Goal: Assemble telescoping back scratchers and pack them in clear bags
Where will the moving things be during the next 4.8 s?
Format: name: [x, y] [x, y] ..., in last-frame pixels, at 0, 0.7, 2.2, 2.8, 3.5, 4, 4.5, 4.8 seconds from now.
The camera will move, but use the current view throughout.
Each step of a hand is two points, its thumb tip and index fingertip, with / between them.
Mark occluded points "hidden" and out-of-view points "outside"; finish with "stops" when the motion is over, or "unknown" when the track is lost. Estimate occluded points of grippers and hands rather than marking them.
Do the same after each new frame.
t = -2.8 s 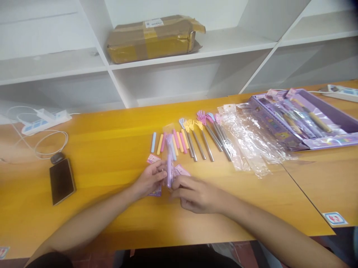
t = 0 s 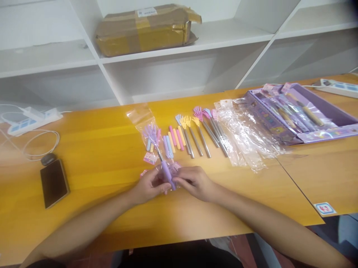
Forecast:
purple back scratcher: [162, 161] [163, 165] [160, 204] [166, 218] [170, 221] stops
clear plastic bag: [156, 147] [156, 151] [159, 200] [166, 213] [171, 215] [171, 213] stops
pink and purple label card: hidden hidden [172, 169] [167, 181] [175, 181] [179, 172] [177, 169] [174, 168]
left hand: [171, 187]/[173, 173] [172, 188]/[171, 182] [150, 158]/[150, 159] [161, 170]/[163, 168] [166, 184]/[166, 164] [166, 181]/[175, 167] [159, 179]/[170, 161] [153, 174]/[169, 161]
right hand: [174, 181]/[176, 188] [174, 185]/[179, 194] [176, 173]/[180, 172] [175, 184]/[171, 184] [176, 179]/[175, 180] [180, 161]/[182, 163] [182, 163]/[180, 158] [178, 167]/[177, 164]

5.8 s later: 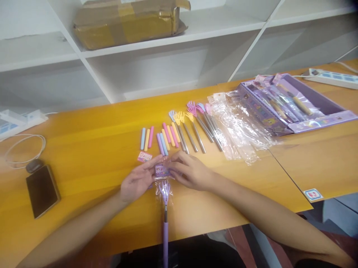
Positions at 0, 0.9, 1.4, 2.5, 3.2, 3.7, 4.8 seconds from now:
pink and purple label card: [162, 171] [163, 171] [170, 172] [168, 172] [166, 173] stops
left hand: [145, 173]/[162, 157] [144, 172]/[162, 156] [158, 180]/[171, 173] [161, 180]/[168, 182] [161, 179]/[163, 180] [162, 178]/[159, 165] [160, 178]/[160, 170]
right hand: [173, 172]/[164, 166] [174, 168]/[170, 163] [174, 163]/[170, 158] [170, 173]/[171, 171] [170, 172]/[180, 174] [162, 177]/[169, 178] [171, 179]/[172, 185]

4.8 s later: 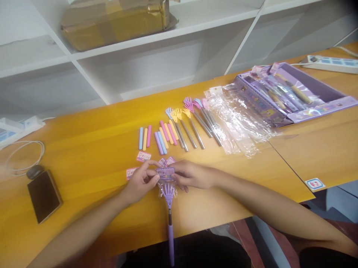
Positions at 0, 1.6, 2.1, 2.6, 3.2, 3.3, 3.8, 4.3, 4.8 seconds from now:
purple back scratcher: [170, 223] [304, 62] [295, 76] [288, 88] stops
clear plastic bag: [170, 215] [299, 49] [292, 69] [286, 86] stops
pink and purple label card: [166, 174] [286, 25] hidden hidden hidden hidden hidden hidden hidden
telescoping rod with yellow claw: [195, 129] [195, 129] [195, 129] [195, 129] [196, 123] [198, 120] [196, 122] [197, 123] [195, 126]
left hand: [161, 177]/[160, 169] [156, 176]/[161, 179] [158, 177]/[163, 179] [158, 180]/[164, 182] [150, 172]/[156, 173] [144, 160]/[148, 151] [144, 154]/[143, 123] [148, 155]/[144, 123] [149, 154]/[145, 125]
right hand: [171, 177]/[172, 183] [298, 71]/[295, 73] unknown

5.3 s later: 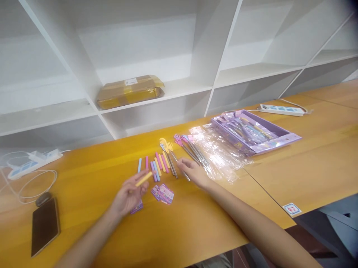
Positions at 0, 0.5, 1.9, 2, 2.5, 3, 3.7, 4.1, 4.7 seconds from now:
yellow handle grip: [144, 179] [154, 196] [156, 202] [156, 202] [157, 205] [157, 206] [158, 207] [158, 201] [157, 203]
telescoping rod with yellow claw: [176, 160] [184, 172] [184, 182] [185, 182] [186, 183] [186, 185] [186, 187] [179, 178] [177, 181]
left hand: [140, 181]/[147, 168] [151, 194]/[157, 199] [152, 194]/[159, 207] [153, 195]/[159, 208] [153, 196]/[159, 210] [154, 197]/[159, 211] [155, 199]/[160, 213] [154, 197]/[160, 207] [155, 200]/[163, 205]
right hand: [177, 162]/[180, 168] [178, 168]/[176, 174] [178, 180]/[177, 188] [177, 180]/[177, 189] [178, 185]/[177, 192] [175, 187]/[175, 194] [167, 191]/[168, 199] [192, 156]/[188, 164] [185, 163]/[185, 171]

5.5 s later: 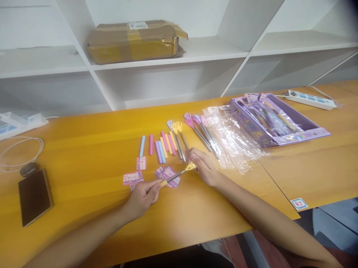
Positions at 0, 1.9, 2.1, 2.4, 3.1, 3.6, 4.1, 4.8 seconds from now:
yellow handle grip: [158, 187] hidden [157, 188] [142, 172] [105, 164] outside outside [1, 111]
telescoping rod with yellow claw: [182, 172] [160, 214] [163, 169] [166, 164] [162, 148] [159, 108] [172, 101] [175, 101]
right hand: [193, 154]/[189, 164] [147, 222]/[152, 220] [157, 174]/[152, 161] [174, 158]/[174, 161] [159, 138]/[167, 147] [230, 98]/[227, 104] [256, 90]/[259, 100] [261, 91]/[261, 95]

